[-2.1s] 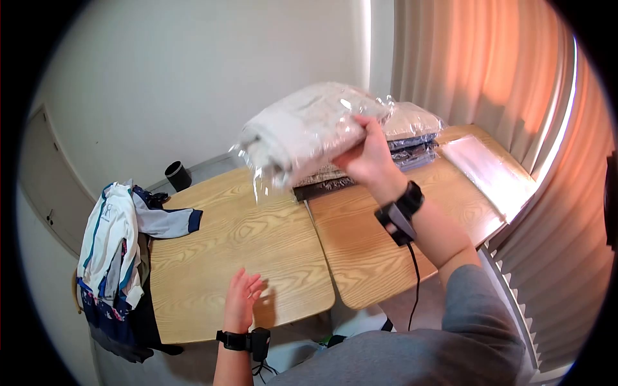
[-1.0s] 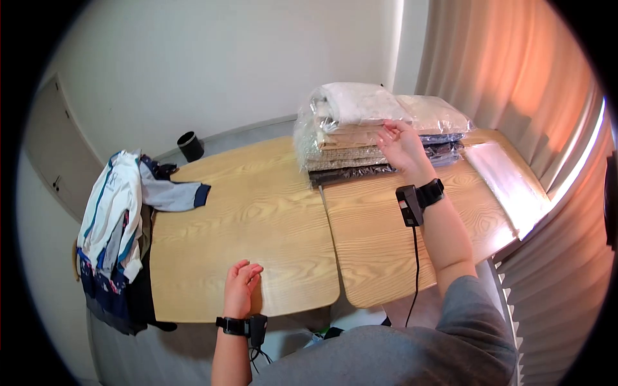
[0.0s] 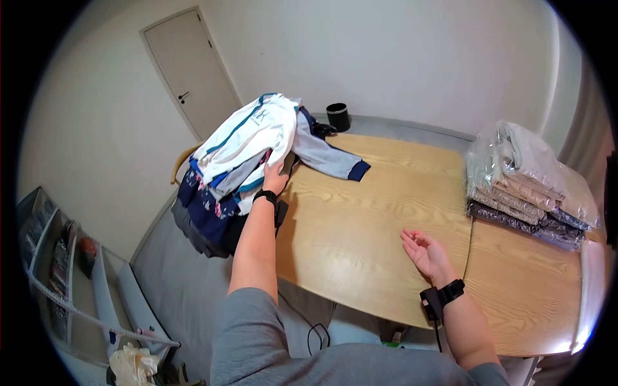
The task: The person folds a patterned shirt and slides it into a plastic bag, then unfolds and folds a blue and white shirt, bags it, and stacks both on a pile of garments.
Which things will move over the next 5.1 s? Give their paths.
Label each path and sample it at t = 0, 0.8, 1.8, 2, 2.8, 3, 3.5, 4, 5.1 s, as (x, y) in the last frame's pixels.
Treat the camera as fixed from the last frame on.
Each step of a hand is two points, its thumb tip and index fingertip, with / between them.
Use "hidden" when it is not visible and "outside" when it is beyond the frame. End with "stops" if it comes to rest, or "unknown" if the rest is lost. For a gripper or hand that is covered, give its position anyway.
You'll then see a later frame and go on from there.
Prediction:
white and teal lettered sweatshirt: (251, 137) (298, 167) (262, 270) (216, 317) (398, 235) (399, 238) (401, 254) (389, 259) (380, 275)
left hand: (286, 175)/(282, 160) (368, 169)/(370, 158) (91, 223)/(95, 215) (90, 220)/(95, 218) (350, 197)/(354, 170) (339, 290)/(351, 263) (313, 303)/(330, 296) (304, 302)/(313, 293) (298, 301)/(314, 293)
right hand: (418, 233)/(413, 230) (410, 232)/(411, 219) (416, 301)/(417, 293) outside (452, 243)/(452, 236) (449, 269)/(443, 267) (457, 314)/(457, 308) (473, 243)/(466, 246) (469, 341)/(459, 314)

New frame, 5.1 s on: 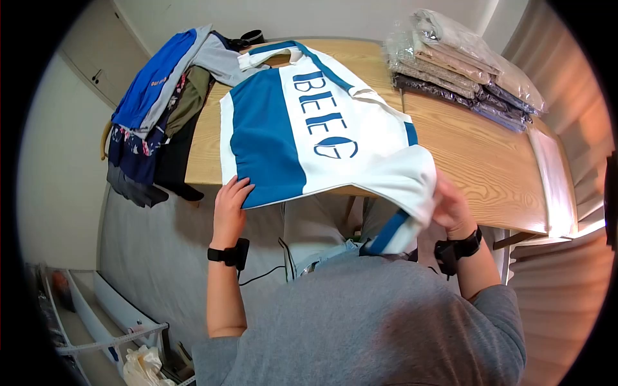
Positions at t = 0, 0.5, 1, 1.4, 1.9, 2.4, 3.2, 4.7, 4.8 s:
white and teal lettered sweatshirt: (309, 135) (309, 141) (306, 117) (319, 116) (325, 125) (318, 124) (335, 126) (353, 125) (347, 126)
left hand: (237, 200)/(250, 184) (230, 209)/(239, 194) (223, 161)/(223, 157) (226, 163)/(213, 152) (233, 169)/(219, 147) (236, 168)/(234, 147) (238, 167)/(237, 146) (275, 38)/(278, 30) (271, 59)/(266, 42)
right hand: (431, 185)/(410, 164) (433, 189)/(418, 192) (419, 90)/(404, 94) (411, 121)/(409, 118) (432, 161)/(432, 156) (352, 99)/(350, 94) (423, 170)/(431, 166) (430, 156)/(431, 160) (431, 157)/(431, 159)

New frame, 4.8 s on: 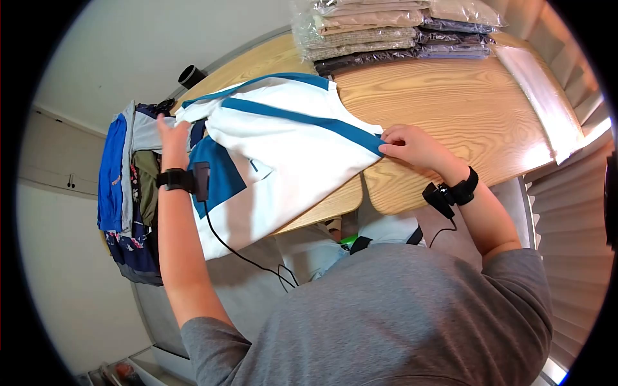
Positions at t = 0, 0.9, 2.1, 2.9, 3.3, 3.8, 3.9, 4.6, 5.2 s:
white and teal lettered sweatshirt: (278, 159) (277, 153) (258, 171) (249, 173) (254, 173) (266, 162) (267, 163) (279, 157) (263, 170)
left hand: (186, 121)/(173, 107) (220, 105)/(217, 97) (194, 227)/(195, 228) (190, 242)/(198, 242) (198, 243)/(198, 248) (176, 168)/(174, 160) (188, 146)/(186, 138) (209, 111)/(205, 102) (207, 249)/(203, 242)
right hand: (383, 147)/(386, 146) (372, 134)/(380, 138) (327, 115)/(335, 116) (378, 141)/(383, 144) (376, 144)/(387, 146) (379, 133)/(381, 136) (376, 131)/(380, 137) (375, 141)/(381, 139) (380, 150)/(386, 146)

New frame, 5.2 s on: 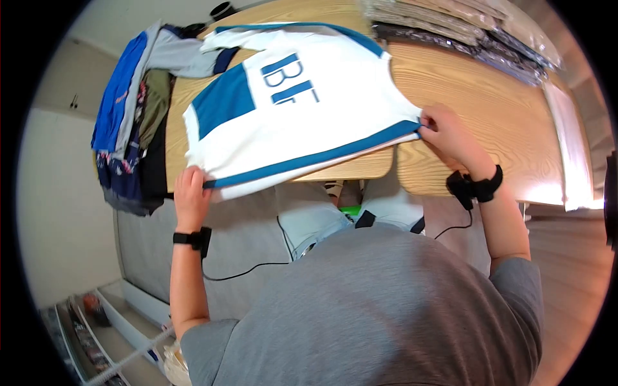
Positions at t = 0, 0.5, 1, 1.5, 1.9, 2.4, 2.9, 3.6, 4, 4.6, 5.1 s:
white and teal lettered sweatshirt: (295, 108) (272, 120) (266, 119) (276, 107) (260, 94) (284, 113) (270, 125) (307, 128) (294, 119) (305, 119) (298, 118)
left hand: (204, 183)/(202, 174) (199, 190)/(201, 186) (197, 199)/(197, 181) (222, 175)/(212, 148) (145, 111)/(144, 99) (201, 104)/(200, 95) (179, 136)/(179, 126) (176, 127)/(187, 113) (232, 96)/(237, 81) (264, 221)/(269, 207) (223, 206)/(211, 185)
right hand: (422, 127)/(429, 125) (422, 125)/(426, 121) (419, 122)/(408, 102) (387, 138)/(379, 103) outside (295, 22)/(294, 21) (339, 13)/(335, 20) (336, 37)/(347, 33) (271, 102)/(258, 96) (376, 53)/(363, 46) (377, 51)/(369, 53)

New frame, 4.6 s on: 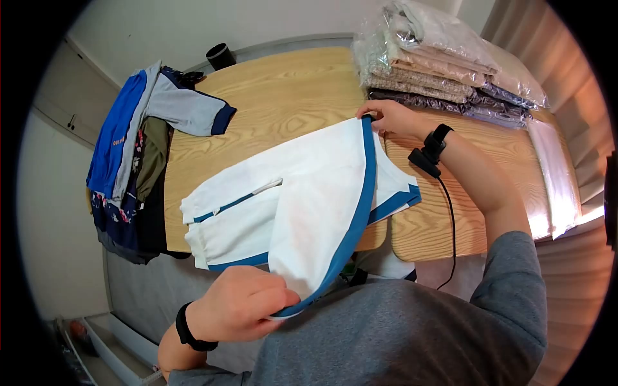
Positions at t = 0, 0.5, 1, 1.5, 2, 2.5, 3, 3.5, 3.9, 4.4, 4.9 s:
white and teal lettered sweatshirt: (307, 198) (300, 196) (285, 199) (283, 201) (285, 199) (284, 200) (276, 217) (271, 221) (273, 221) (274, 222) (301, 204)
left hand: (284, 310)/(290, 301) (245, 296)/(230, 276) (182, 218)/(177, 203) (184, 211)/(178, 199) (183, 206)/(186, 200) (198, 217)/(193, 223) (198, 254)/(202, 255) (187, 260)/(205, 247) (197, 260)/(210, 252) (184, 248)/(196, 247) (237, 194)/(253, 185)
right hand: (372, 124)/(360, 117) (373, 121)/(366, 124) (361, 116)/(367, 123) (362, 119)/(371, 124) (364, 121)/(374, 125) (361, 124)/(367, 126) (247, 239)/(236, 217) (247, 242)/(237, 220) (248, 242)/(237, 221) (247, 269)/(232, 245) (284, 169)/(278, 193)

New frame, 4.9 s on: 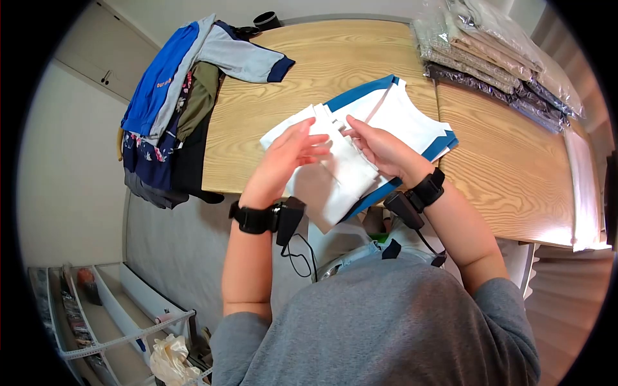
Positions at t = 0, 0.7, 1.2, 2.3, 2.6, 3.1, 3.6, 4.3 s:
white and teal lettered sweatshirt: (359, 150) (360, 149) (358, 149) (363, 143) (364, 147) (363, 164) (382, 159) (386, 135)
left hand: (304, 122)/(316, 121) (314, 171)/(311, 148) (304, 163)/(294, 140) (318, 188)/(288, 169) (315, 178)/(319, 185) (324, 228)/(323, 218) (324, 179)/(335, 163) (343, 111)/(335, 117)
right hand: (349, 111)/(336, 137) (337, 138)/(347, 121) (339, 123)/(340, 122) (362, 162)/(348, 141) (394, 218)/(368, 190) (399, 205)/(370, 186) (420, 205)/(407, 182) (434, 140)/(433, 149)

